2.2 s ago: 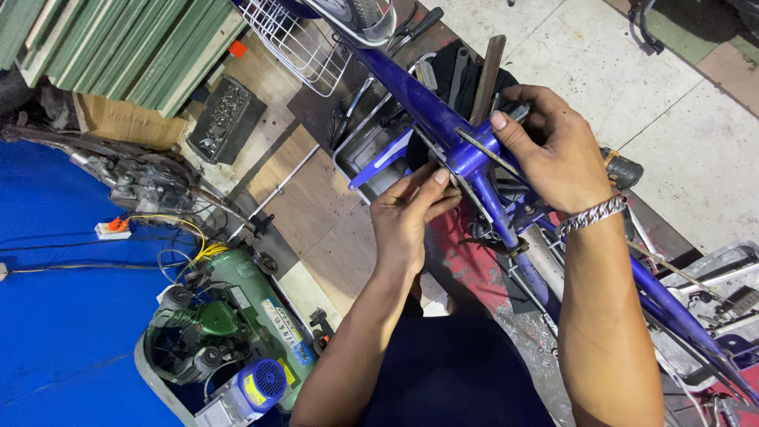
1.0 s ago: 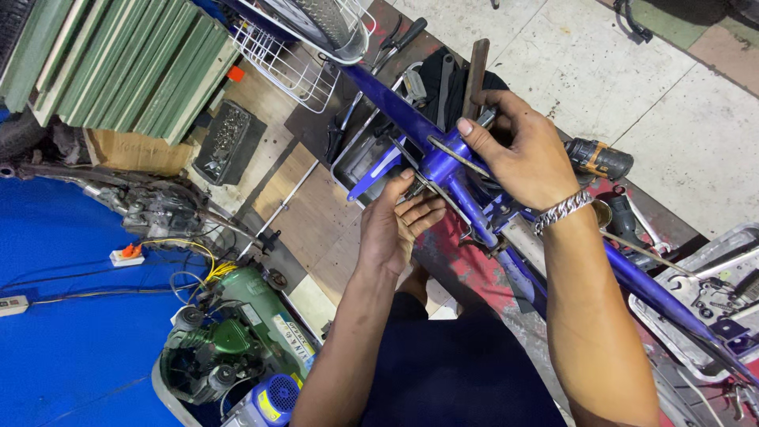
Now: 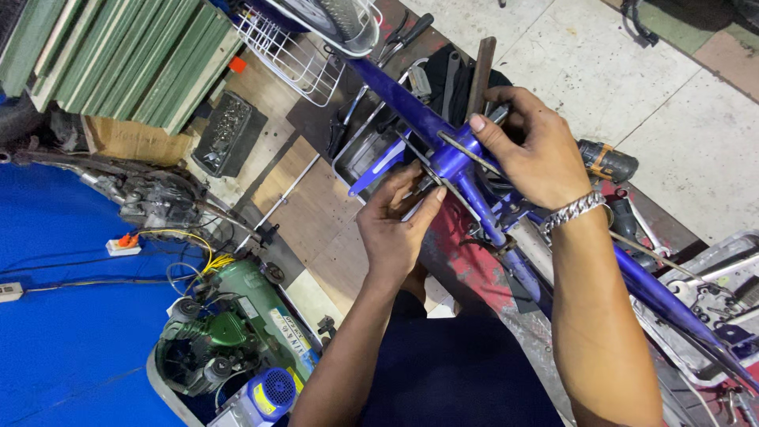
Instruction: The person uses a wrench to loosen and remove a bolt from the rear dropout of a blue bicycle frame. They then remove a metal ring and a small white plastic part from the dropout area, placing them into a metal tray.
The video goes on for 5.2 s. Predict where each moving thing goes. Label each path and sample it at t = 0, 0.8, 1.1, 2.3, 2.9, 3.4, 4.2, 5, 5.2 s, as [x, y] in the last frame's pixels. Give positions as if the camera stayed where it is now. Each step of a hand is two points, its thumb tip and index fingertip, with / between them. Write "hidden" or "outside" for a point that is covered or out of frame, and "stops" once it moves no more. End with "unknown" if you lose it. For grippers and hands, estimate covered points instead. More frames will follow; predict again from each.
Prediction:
metal lock ring: [429, 178] [435, 182] [435, 179] [435, 181] [433, 181] [429, 185] [363, 214] [368, 235] [362, 228]
silver metal mounting bracket: [436, 178] [436, 178] [436, 178] [436, 178] [436, 178] [436, 178] [391, 211] [433, 216] hidden
left hand: [439, 191]/[420, 165] [444, 196]/[423, 169] [447, 194]/[424, 168] [446, 196]/[422, 169] [448, 194]/[425, 166] [444, 193]/[423, 167] [360, 227]/[353, 194] [346, 236]/[375, 220] [340, 227]/[362, 216]
right hand: [473, 124]/[491, 102] [476, 126]/[492, 103] [478, 125]/[494, 102] [477, 124]/[494, 103] [480, 124]/[494, 100] [481, 129]/[492, 105] [418, 234]/[419, 199] [435, 217]/[432, 212] [422, 250]/[412, 236]

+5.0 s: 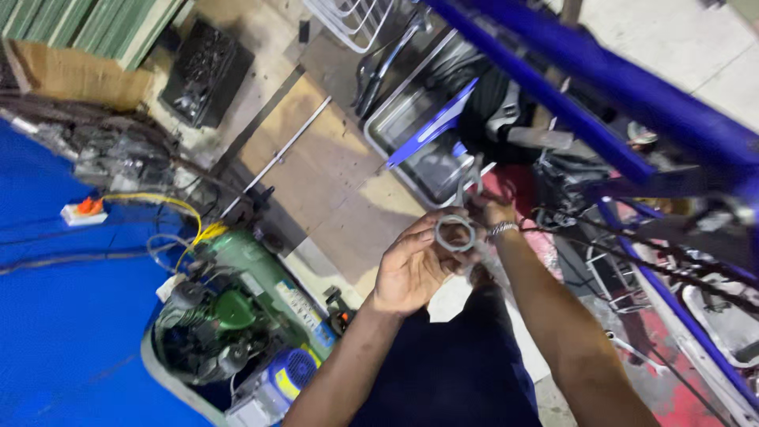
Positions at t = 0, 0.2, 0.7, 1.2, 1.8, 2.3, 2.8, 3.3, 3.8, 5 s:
metal lock ring: [454, 232] [457, 228] [469, 225] [552, 169] [544, 167] [547, 171] [555, 176] [556, 174] [554, 172] [563, 172]
left hand: [427, 233]/[460, 213] [428, 226]/[455, 212] [449, 222]/[466, 209] [552, 183]/[536, 145] [548, 170]/[527, 149] [551, 177]/[528, 153] [572, 197]/[539, 156] [574, 194]/[542, 155] [571, 193]/[535, 150] [544, 211]/[514, 162]
right hand: [470, 189]/[466, 183] [457, 226]/[446, 210] [573, 286]/[585, 267] [653, 113]/[651, 74] [657, 117]/[663, 70] stops

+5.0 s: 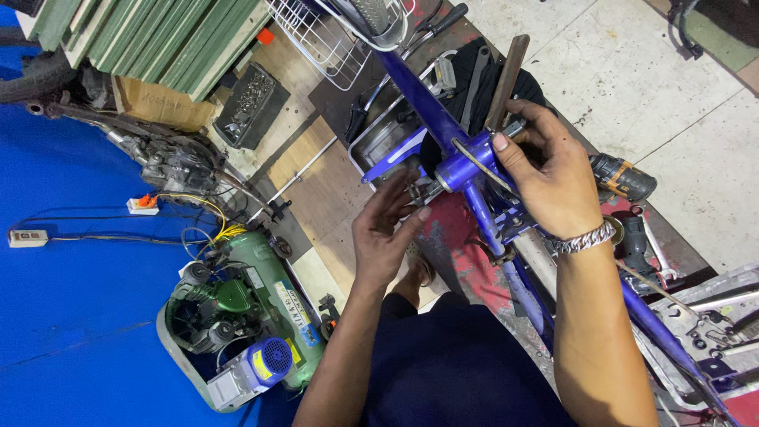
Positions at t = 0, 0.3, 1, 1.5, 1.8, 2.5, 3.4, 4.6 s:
left hand: [425, 213]/[405, 172] [445, 203]/[426, 165] [441, 199]/[427, 163] [450, 202]/[430, 162] [456, 203]/[434, 168] [446, 200]/[425, 163] [450, 197]/[429, 160] [440, 181]/[434, 159]

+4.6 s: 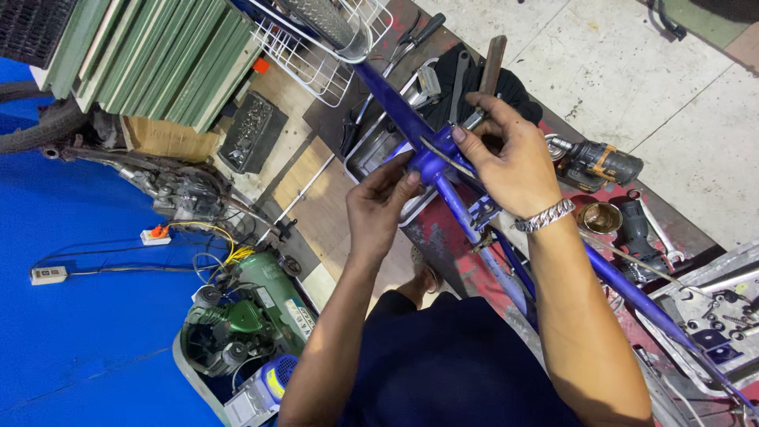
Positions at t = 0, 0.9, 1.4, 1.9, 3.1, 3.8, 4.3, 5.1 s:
left hand: [415, 175]/[411, 155] [369, 185]/[371, 187] [405, 186]/[395, 154] [421, 193]/[402, 163] [426, 189]/[402, 159] [416, 175]/[395, 147] [381, 164]/[423, 190] [419, 180]/[422, 171]

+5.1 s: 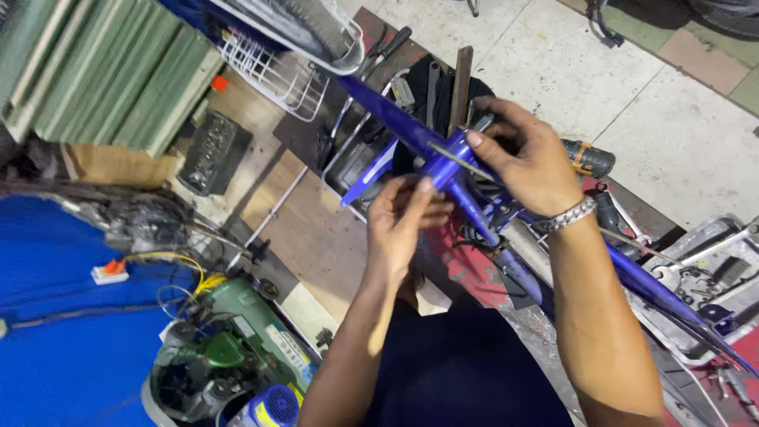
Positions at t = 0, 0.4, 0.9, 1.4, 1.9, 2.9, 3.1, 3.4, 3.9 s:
metal lock ring: [422, 190] [423, 224] [385, 294] [371, 305] [373, 279] [438, 258] [437, 254] stops
silver metal mounting bracket: hidden hidden hidden [445, 226] [390, 280] [450, 246] [452, 237] [459, 233] [457, 220]
left hand: [430, 184]/[427, 176] [439, 239]/[415, 213] [396, 289]/[380, 281] [381, 307]/[367, 299] [372, 274]/[380, 267] [448, 278]/[424, 241] [456, 271]/[432, 232] [465, 263]/[437, 230] [460, 266]/[435, 235]
right hand: [472, 140]/[480, 104] [541, 228]/[574, 206] [450, 258]/[456, 237] [444, 237]/[450, 232] [411, 320]/[399, 297] [461, 250]/[467, 235] [465, 243]/[468, 235] [464, 239]/[464, 233] [464, 237]/[469, 228]

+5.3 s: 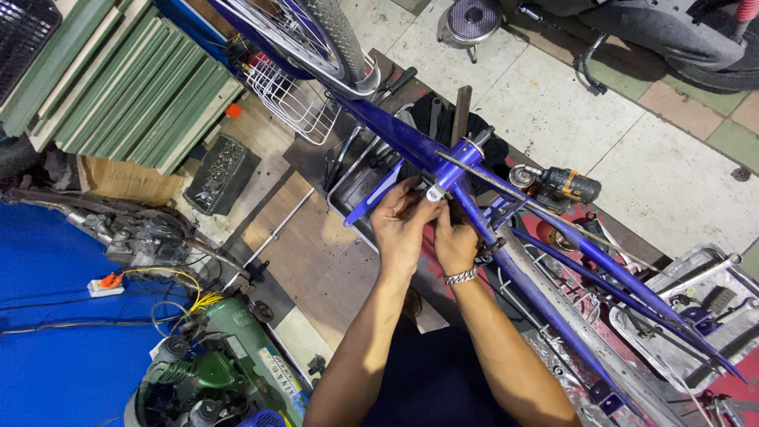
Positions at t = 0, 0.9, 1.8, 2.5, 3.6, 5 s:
left hand: [432, 197]/[422, 179] [415, 183]/[419, 182] [433, 198]/[416, 177] [412, 178]/[421, 190] [438, 206]/[418, 177] [416, 187]/[431, 191]

